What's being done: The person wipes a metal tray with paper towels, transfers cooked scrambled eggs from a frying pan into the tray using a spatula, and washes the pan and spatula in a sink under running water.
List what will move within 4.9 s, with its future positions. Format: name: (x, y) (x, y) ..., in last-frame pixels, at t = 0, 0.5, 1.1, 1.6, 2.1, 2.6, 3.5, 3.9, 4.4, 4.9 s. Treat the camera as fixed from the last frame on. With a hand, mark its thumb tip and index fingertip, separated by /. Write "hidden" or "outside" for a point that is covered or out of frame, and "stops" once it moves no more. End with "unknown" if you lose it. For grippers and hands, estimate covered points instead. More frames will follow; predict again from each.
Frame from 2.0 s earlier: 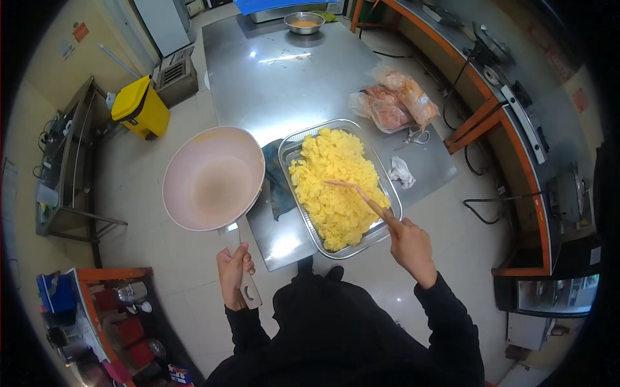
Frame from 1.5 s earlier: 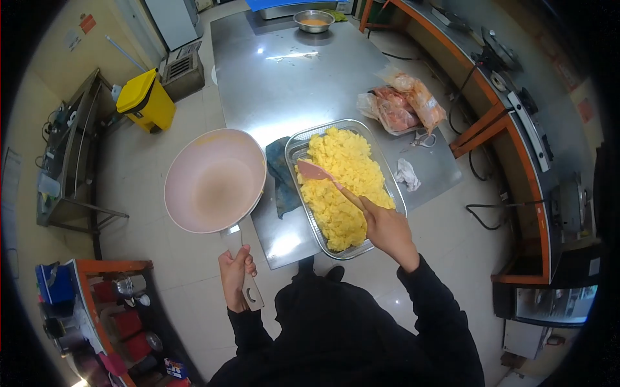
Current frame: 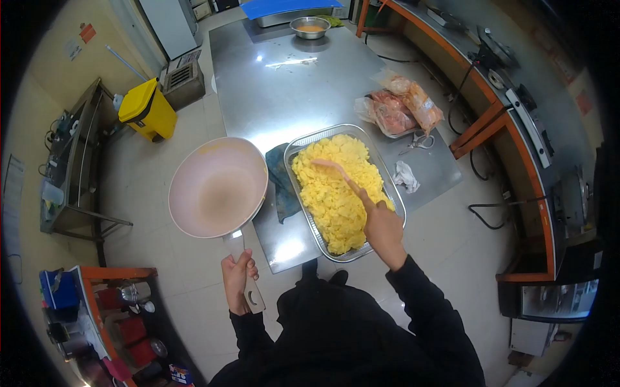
pink frying pan: (219, 188) (223, 185) (235, 187) (234, 204) (233, 230) (238, 251) (235, 287) (233, 293) (236, 285) (229, 273)
pink spatula with wooden handle: (351, 183) (385, 197) (403, 202) (416, 225) (420, 233) (423, 244) (385, 234) (380, 204) (404, 241) (384, 266)
left hand: (249, 249)/(248, 259) (250, 249)/(249, 259) (255, 249)/(251, 261) (257, 266)/(254, 279) (260, 291)/(259, 301) (265, 311)/(264, 320) (268, 334)/(269, 345) (268, 337)/(267, 345) (268, 331)/(269, 340) (257, 317)/(256, 324)
right hand: (375, 215)/(366, 191) (409, 225)/(396, 204) (428, 233)/(419, 215) (439, 259)/(433, 240) (444, 251)/(431, 233) (446, 263)/(436, 250) (398, 257)/(396, 241) (394, 224)/(387, 207) (428, 254)/(413, 240) (403, 294)/(398, 279)

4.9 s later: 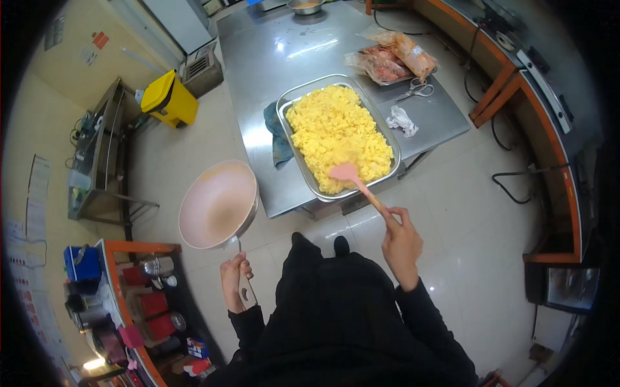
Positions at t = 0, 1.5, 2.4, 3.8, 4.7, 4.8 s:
pink frying pan: (218, 205) (141, 173) (84, 142) (99, 162) (111, 167) (112, 168)
pink spatula with wooden handle: (369, 195) (226, 82) (72, 124) (75, 148) stops
left hand: (242, 252)/(241, 260) (143, 187)/(141, 190) (87, 147)/(87, 150) (100, 158)/(100, 158) (112, 167)/(114, 168) (113, 167)/(115, 169)
right hand: (394, 230)/(385, 210) (251, 99)/(261, 99) (91, 116)/(92, 117) (80, 161)/(79, 160) (90, 163)/(90, 165) (89, 163)/(88, 165)

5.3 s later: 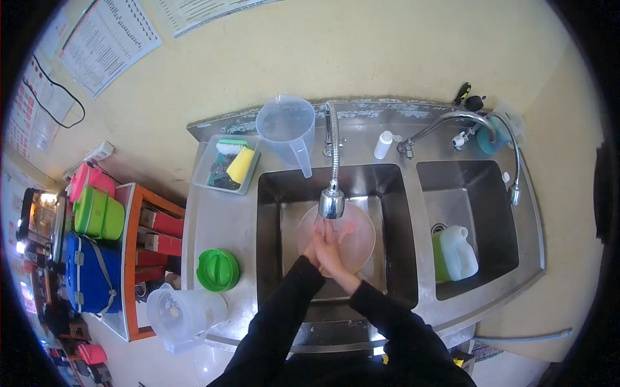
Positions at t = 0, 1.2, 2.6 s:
left hand: (325, 219)/(339, 220) (328, 227)/(334, 218) outside
right hand: (323, 225)/(324, 217) (351, 182)/(344, 174) (228, 351)/(230, 336)

